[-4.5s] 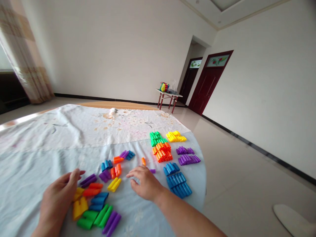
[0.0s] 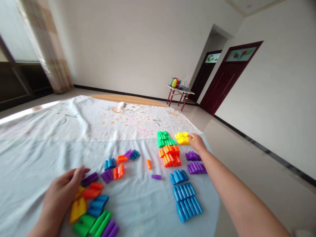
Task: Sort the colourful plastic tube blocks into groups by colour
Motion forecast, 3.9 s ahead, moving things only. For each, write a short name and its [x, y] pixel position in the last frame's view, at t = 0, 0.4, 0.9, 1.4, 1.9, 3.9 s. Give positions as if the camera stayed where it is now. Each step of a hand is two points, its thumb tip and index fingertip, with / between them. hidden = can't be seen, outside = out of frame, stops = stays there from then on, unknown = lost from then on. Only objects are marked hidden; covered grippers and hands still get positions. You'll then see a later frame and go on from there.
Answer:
orange triple tube block: [118, 172] [118, 172] [115, 177] [126, 171] [129, 180] [171, 149]
left hand: [85, 170]/[87, 175] [82, 169]/[87, 173] [64, 171]/[76, 170] [66, 170]/[78, 170] [69, 170]/[77, 169] unknown
right hand: [189, 139]/[185, 137] [148, 155]/[144, 153] [117, 181]/[111, 178] [127, 178]/[121, 169] [125, 190]/[127, 180] [178, 148]/[175, 145]

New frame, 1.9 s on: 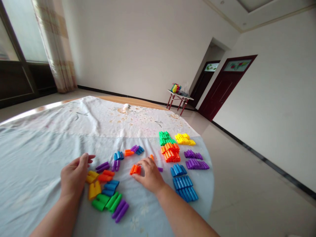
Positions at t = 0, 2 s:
orange triple tube block: [135, 170] [171, 146]
right hand: [133, 176]/[135, 168] [179, 144]/[176, 142]

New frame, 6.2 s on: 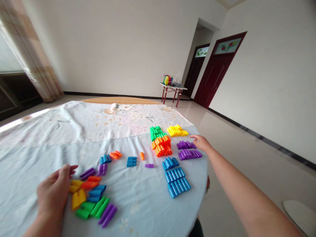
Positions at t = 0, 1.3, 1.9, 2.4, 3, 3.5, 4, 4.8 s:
blue triple tube block: [132, 161] [133, 162] [121, 173] [129, 173] [167, 166] [170, 162] stops
left hand: [68, 169]/[73, 168] [83, 167]/[88, 169] [98, 166]/[101, 164] [81, 168]/[87, 165] [79, 169]/[83, 166] stops
right hand: [192, 138]/[189, 137] [133, 169]/[130, 159] [119, 181]/[118, 169] [124, 183]/[127, 169] [172, 174]/[165, 161] [178, 179]/[169, 172] [178, 175]/[171, 171] [179, 169]/[167, 165]

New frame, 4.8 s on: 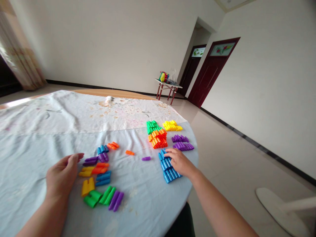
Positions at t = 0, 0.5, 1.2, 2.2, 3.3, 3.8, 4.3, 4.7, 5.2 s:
purple single tube block: [146, 159] [146, 159] [128, 161] hidden hidden hidden hidden [128, 158] [128, 158]
blue double tube block: [103, 178] [103, 178] [103, 178] [118, 166] [123, 161] [130, 158] [129, 160] [159, 147] [169, 151]
left hand: [77, 158]/[80, 156] [77, 157]/[81, 156] [74, 157]/[81, 156] [66, 158]/[74, 156] [67, 158]/[72, 156] stops
right hand: [173, 159]/[163, 156] [153, 160]/[145, 156] [125, 161]/[121, 155] [117, 173]/[112, 167] [125, 166]/[122, 157] [132, 162]/[132, 155] [130, 165]/[131, 153] [161, 153]/[158, 142] [174, 155]/[168, 147]

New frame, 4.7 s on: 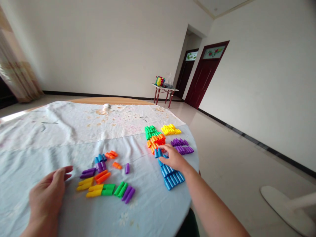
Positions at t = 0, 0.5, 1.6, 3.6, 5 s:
blue double tube block: [159, 153] [168, 156] stops
green double tube block: [121, 190] [121, 190] [121, 190] [126, 174] [152, 128]
purple double tube block: [128, 194] [128, 194] [128, 194] [131, 177] [130, 183]
right hand: [161, 159]/[157, 148] [174, 160]/[167, 152] [133, 174]/[127, 173] [125, 182]/[123, 166] [158, 131]/[152, 128]

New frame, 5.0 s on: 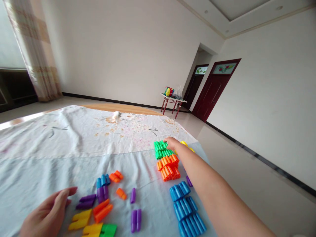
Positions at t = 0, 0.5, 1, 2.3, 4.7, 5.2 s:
green double tube block: [109, 230] [109, 230] [109, 230] [117, 230] [161, 147] hidden
right hand: [170, 148]/[163, 144] [169, 144]/[163, 141] [134, 180]/[128, 176] outside/[108, 228] [166, 155]/[158, 149] [145, 162]/[140, 158]

